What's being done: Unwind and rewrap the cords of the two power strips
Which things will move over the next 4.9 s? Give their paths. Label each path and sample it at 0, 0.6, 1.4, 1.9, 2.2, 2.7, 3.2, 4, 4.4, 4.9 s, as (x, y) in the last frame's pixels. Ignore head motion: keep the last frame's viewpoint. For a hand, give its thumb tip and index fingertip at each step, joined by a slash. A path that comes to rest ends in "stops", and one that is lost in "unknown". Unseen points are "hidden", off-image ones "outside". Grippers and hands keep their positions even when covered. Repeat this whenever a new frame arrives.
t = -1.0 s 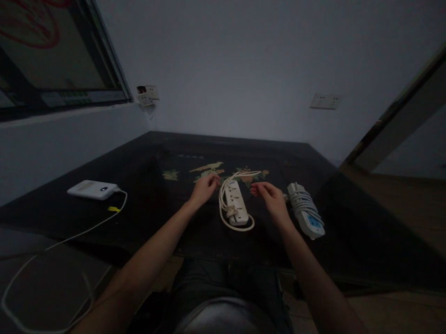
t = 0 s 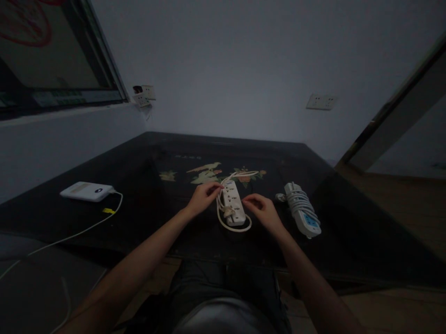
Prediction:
left hand: (221, 189)/(224, 189) (235, 177)/(236, 172) (227, 170)/(229, 171) (232, 178)/(231, 169) (224, 197)/(227, 194) (225, 231)/(230, 219) (219, 211)/(227, 203) (213, 203)/(218, 191) (213, 209)/(221, 196) (225, 194)/(231, 179)
right hand: (245, 202)/(243, 203) (242, 203)/(238, 203) (226, 198)/(231, 179) (232, 197)/(235, 179) (231, 199)/(234, 183) (228, 199)/(227, 198) (224, 205)/(225, 202) (229, 197)/(230, 198) (227, 200)/(228, 200) (222, 199)/(220, 199)

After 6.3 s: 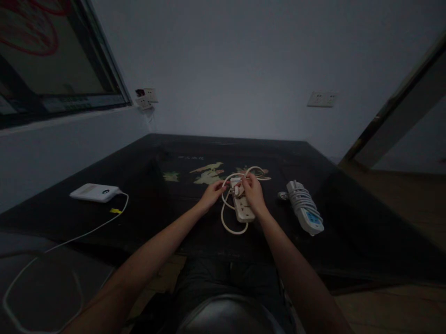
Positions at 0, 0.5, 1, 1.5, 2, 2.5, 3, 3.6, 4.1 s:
left hand: (228, 187)/(230, 183) (226, 190)/(229, 185) (229, 190)/(229, 184) (241, 185)/(240, 179) (242, 187)/(239, 177) (239, 186)/(239, 173) (241, 188)/(240, 179) (249, 157)/(248, 146) (258, 149)/(259, 139)
right hand: (241, 177)/(240, 179) (279, 166)/(281, 160) (288, 164)/(277, 155) (279, 164)/(279, 160) (259, 147)/(258, 145) (252, 119)/(249, 120) (257, 120)/(255, 128) (251, 141)/(254, 148) (255, 147)/(250, 157)

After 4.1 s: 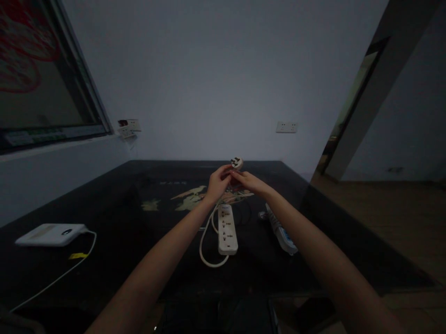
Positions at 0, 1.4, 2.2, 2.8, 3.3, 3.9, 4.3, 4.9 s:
white Philips power strip with cream cord: (226, 228) (227, 230) (227, 229) (226, 232) (214, 232) (216, 233) (215, 236) (214, 238)
left hand: (233, 174)/(234, 165) (229, 200)/(234, 199) (228, 190)/(233, 186) (235, 236)/(241, 222) (222, 236)/(229, 222) (220, 240)/(229, 217) (218, 244)/(231, 222) (247, 210)/(248, 203)
right hand: (230, 172)/(228, 181) (241, 202)/(239, 200) (240, 193)/(240, 197) (241, 197)/(241, 199) (260, 208)/(265, 212) (309, 217)/(313, 220) (295, 254)/(298, 254) (288, 264)/(296, 279)

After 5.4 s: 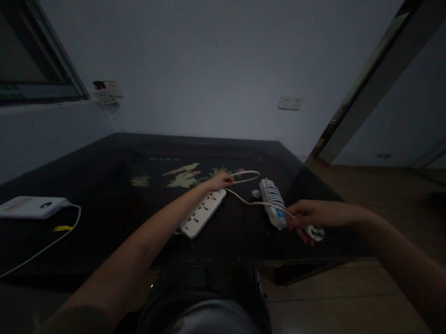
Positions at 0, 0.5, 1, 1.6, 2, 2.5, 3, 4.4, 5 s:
white Philips power strip with cream cord: (204, 212) (205, 214) (190, 215) (202, 210) (205, 209) (217, 215) (217, 216) (226, 216) (226, 216)
right hand: (288, 224)/(294, 230) (249, 131)/(249, 134) (185, 133)/(185, 139) (182, 209)/(180, 184) (200, 245)/(186, 222) (215, 252)/(201, 233) (214, 251)/(202, 238) (217, 248)/(209, 241) (218, 247)/(210, 242)

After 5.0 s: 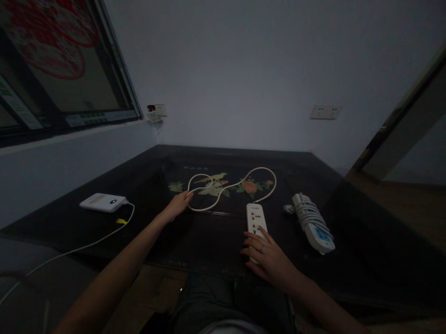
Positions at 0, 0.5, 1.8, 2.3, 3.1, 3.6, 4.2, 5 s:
white Philips power strip with cream cord: (257, 230) (258, 231) (254, 241) (240, 276) (224, 235) (229, 235) (238, 258) (238, 254)
left hand: (193, 194)/(191, 201) (202, 200)/(201, 188) (264, 256)/(247, 212) (243, 272)/(263, 258) (228, 237)/(227, 210) (233, 236)/(223, 209) (239, 270)/(242, 231) (236, 270)/(233, 233)
right hand: (250, 262)/(241, 255) (249, 265)/(241, 253) (281, 231)/(280, 216) (261, 223)/(254, 217) (295, 265)/(289, 262) (280, 249)/(279, 251) (245, 219)/(252, 219) (249, 211)/(252, 220)

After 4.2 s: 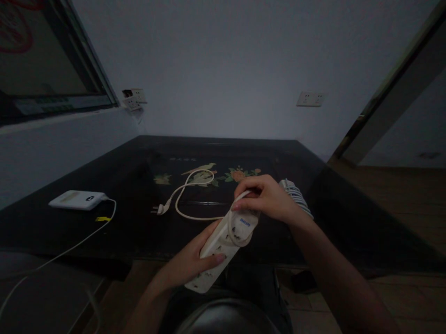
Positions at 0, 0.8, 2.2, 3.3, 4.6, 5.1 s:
white Philips power strip with cream cord: (223, 245) (224, 240) (227, 247) (217, 236) (220, 238) (218, 243)
left hand: (225, 256)/(228, 219) (222, 256)/(220, 221) (222, 270)/(220, 225) (219, 248)/(197, 206) (221, 251)/(199, 209) (225, 260)/(196, 210)
right hand: (229, 207)/(236, 206) (234, 199)/(238, 207) (239, 188)/(241, 203) (250, 200)/(241, 195) (240, 216)/(233, 213) (244, 207)/(236, 199)

